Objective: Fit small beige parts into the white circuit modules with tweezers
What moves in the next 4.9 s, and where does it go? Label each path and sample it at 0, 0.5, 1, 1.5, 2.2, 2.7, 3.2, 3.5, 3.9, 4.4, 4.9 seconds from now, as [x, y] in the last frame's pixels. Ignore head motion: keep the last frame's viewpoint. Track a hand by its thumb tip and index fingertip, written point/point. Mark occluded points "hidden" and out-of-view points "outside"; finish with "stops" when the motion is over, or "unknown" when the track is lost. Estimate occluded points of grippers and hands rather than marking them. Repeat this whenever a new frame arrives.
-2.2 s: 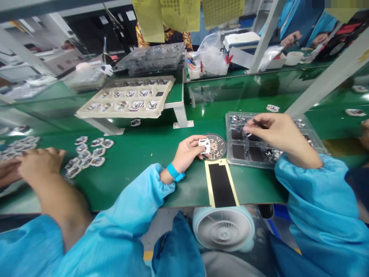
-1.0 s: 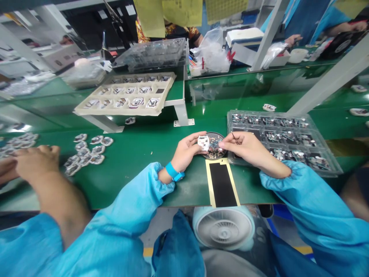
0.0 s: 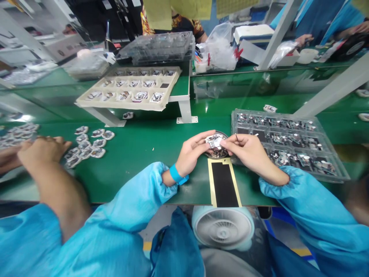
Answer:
white circuit module: [213, 141] [219, 140] [220, 141] [224, 142] [224, 143] [222, 141] [217, 145] [215, 146] [192, 136] hidden hidden
black tweezers: [237, 139] [236, 139] [234, 140] [234, 141] [234, 143] [232, 142] [232, 147] [229, 148] [225, 143] [223, 139] [256, 133]
left hand: [213, 143]/[216, 132] [218, 149]/[217, 133] [219, 149]/[217, 133] [220, 148]/[218, 133] [221, 147]/[220, 140] [218, 145]/[217, 143] [213, 149]/[216, 145] [212, 149]/[215, 145] [191, 135]/[193, 138] [166, 119]/[162, 117] [243, 104]/[244, 101]
right hand: [220, 142]/[226, 150] [219, 142]/[226, 150] [219, 145]/[225, 139] [221, 144]/[222, 136] [217, 147]/[224, 145] [218, 144]/[221, 142] [223, 146]/[221, 144] [221, 150]/[218, 147] [222, 144]/[218, 142] [221, 142]/[220, 140] [249, 134]/[241, 141]

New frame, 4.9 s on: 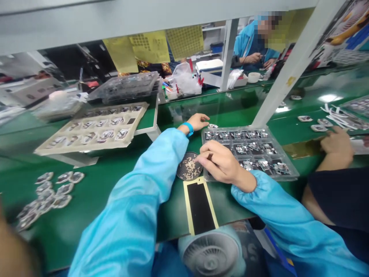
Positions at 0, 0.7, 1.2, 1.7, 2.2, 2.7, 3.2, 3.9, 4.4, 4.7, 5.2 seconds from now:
white circuit module: [212, 126] [183, 144] [178, 174] [178, 175] [176, 176] [175, 177] [176, 175] [175, 174] [172, 170] [173, 172] [168, 172]
black tweezers: [208, 156] [201, 160] [202, 162] [200, 163] [204, 158] [233, 126] [228, 132] [201, 151] [196, 161] [193, 161] [191, 164]
small dark circuit board: hidden hidden hidden hidden hidden hidden hidden [187, 159] [181, 167] [180, 172] [179, 178]
left hand: [209, 124]/[210, 121] [187, 150]/[185, 137] [181, 177]/[184, 165] [179, 177]/[185, 165] [178, 178]/[184, 168] [176, 178]/[182, 169] [178, 178]/[180, 168] [178, 174]/[180, 165] [179, 174]/[178, 163] [177, 167]/[176, 165] [177, 170]/[175, 164]
right hand: [201, 159]/[199, 164] [192, 165]/[192, 164] [193, 169]/[193, 165] [191, 169]/[192, 166] [197, 162]/[201, 160] [223, 127]/[226, 132] [224, 135]/[225, 132] [188, 159]/[191, 155] [183, 168]/[191, 167] [182, 176]/[188, 174] [182, 181]/[186, 177]

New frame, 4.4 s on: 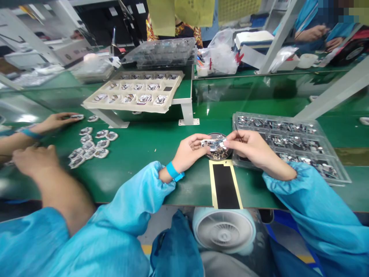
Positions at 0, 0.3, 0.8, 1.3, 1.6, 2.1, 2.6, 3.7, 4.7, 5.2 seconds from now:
black tweezers: [236, 139] [232, 138] [228, 142] [229, 141] [232, 138] [231, 138] [230, 138] stops
small dark circuit board: [218, 143] [215, 147] [213, 153] [212, 148] [213, 145] [214, 143] [212, 143] [212, 145] stops
left hand: [213, 149]/[210, 139] [213, 142]/[209, 141] [213, 145]/[207, 140] [206, 137]/[210, 137] [211, 146]/[211, 134] [215, 150]/[211, 133] [211, 149]/[211, 134] [218, 153]/[214, 137] stops
right hand: [222, 144]/[227, 145] [219, 152]/[223, 151] [217, 156]/[219, 154] [215, 152]/[218, 154] [218, 145]/[222, 151] [217, 143]/[221, 150] [216, 143]/[220, 149] [215, 148]/[218, 139] stops

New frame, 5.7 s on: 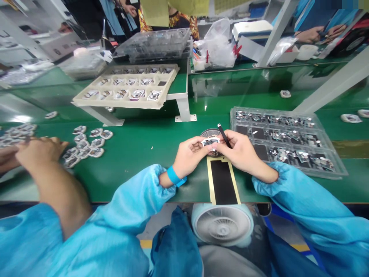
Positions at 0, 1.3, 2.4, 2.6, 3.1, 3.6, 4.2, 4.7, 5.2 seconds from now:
white circuit module: [210, 142] [206, 145] [156, 114] stops
white circuit module: [155, 95] [155, 95] [155, 95] [155, 95] [155, 95] [155, 95] [153, 88] [151, 79] hidden
black tweezers: [224, 136] [221, 145] hidden hidden hidden hidden [234, 130] [237, 139] [233, 141]
left hand: [216, 146]/[213, 143] [207, 149]/[211, 145] [212, 140]/[214, 133] [225, 139]/[223, 134] [222, 136]/[226, 140] [228, 148]/[224, 145] [155, 95]/[148, 99] [154, 86]/[154, 79] [217, 148]/[214, 150]
right hand: [210, 146]/[214, 144] [214, 147]/[210, 146] [213, 149]/[205, 149] [216, 149]/[208, 156] [214, 152]/[206, 157] [210, 153]/[200, 158] [235, 125]/[231, 130] [230, 142]/[230, 143] [227, 148]/[228, 145]

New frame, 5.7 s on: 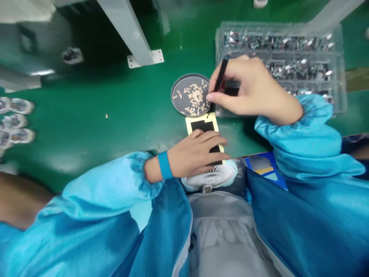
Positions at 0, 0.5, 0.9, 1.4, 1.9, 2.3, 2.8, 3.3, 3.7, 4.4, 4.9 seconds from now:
white circuit module: hidden hidden hidden [173, 191] [188, 88] [182, 91] [187, 98] [186, 97] [186, 96] [185, 94] [189, 93]
black tweezers: [219, 82] [216, 87] [217, 86] [217, 84] [215, 87] [229, 70] [241, 69] [227, 84] [225, 86] [233, 77] [231, 66]
left hand: [215, 167]/[229, 157] [195, 196]/[189, 202] [193, 194]/[188, 191] [177, 193]/[178, 193] [197, 84]/[190, 81] [191, 92]/[181, 82] [191, 94]/[184, 90] [192, 92]/[182, 89] [192, 92]/[182, 89] [194, 91]/[187, 83] [198, 93]/[194, 84]

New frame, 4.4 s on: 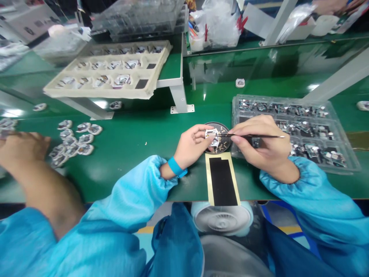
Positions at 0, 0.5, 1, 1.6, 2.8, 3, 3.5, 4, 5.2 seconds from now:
white circuit module: [212, 138] [215, 138] [214, 134] [209, 130] [205, 131] stops
black tweezers: [249, 136] [247, 130] [240, 127] [239, 126] [241, 130] [239, 130] [242, 131] [240, 131] [244, 131]
left hand: [219, 138]/[214, 131] [223, 140]/[219, 132] [209, 139]/[218, 129] [200, 132]/[210, 120] [208, 126]/[206, 124] stops
right hand: [230, 139]/[233, 136] [234, 133]/[237, 130] [232, 123]/[235, 126] [233, 122]/[239, 127] [229, 134]/[232, 130] [229, 136]/[234, 133] [231, 136]/[235, 130] stops

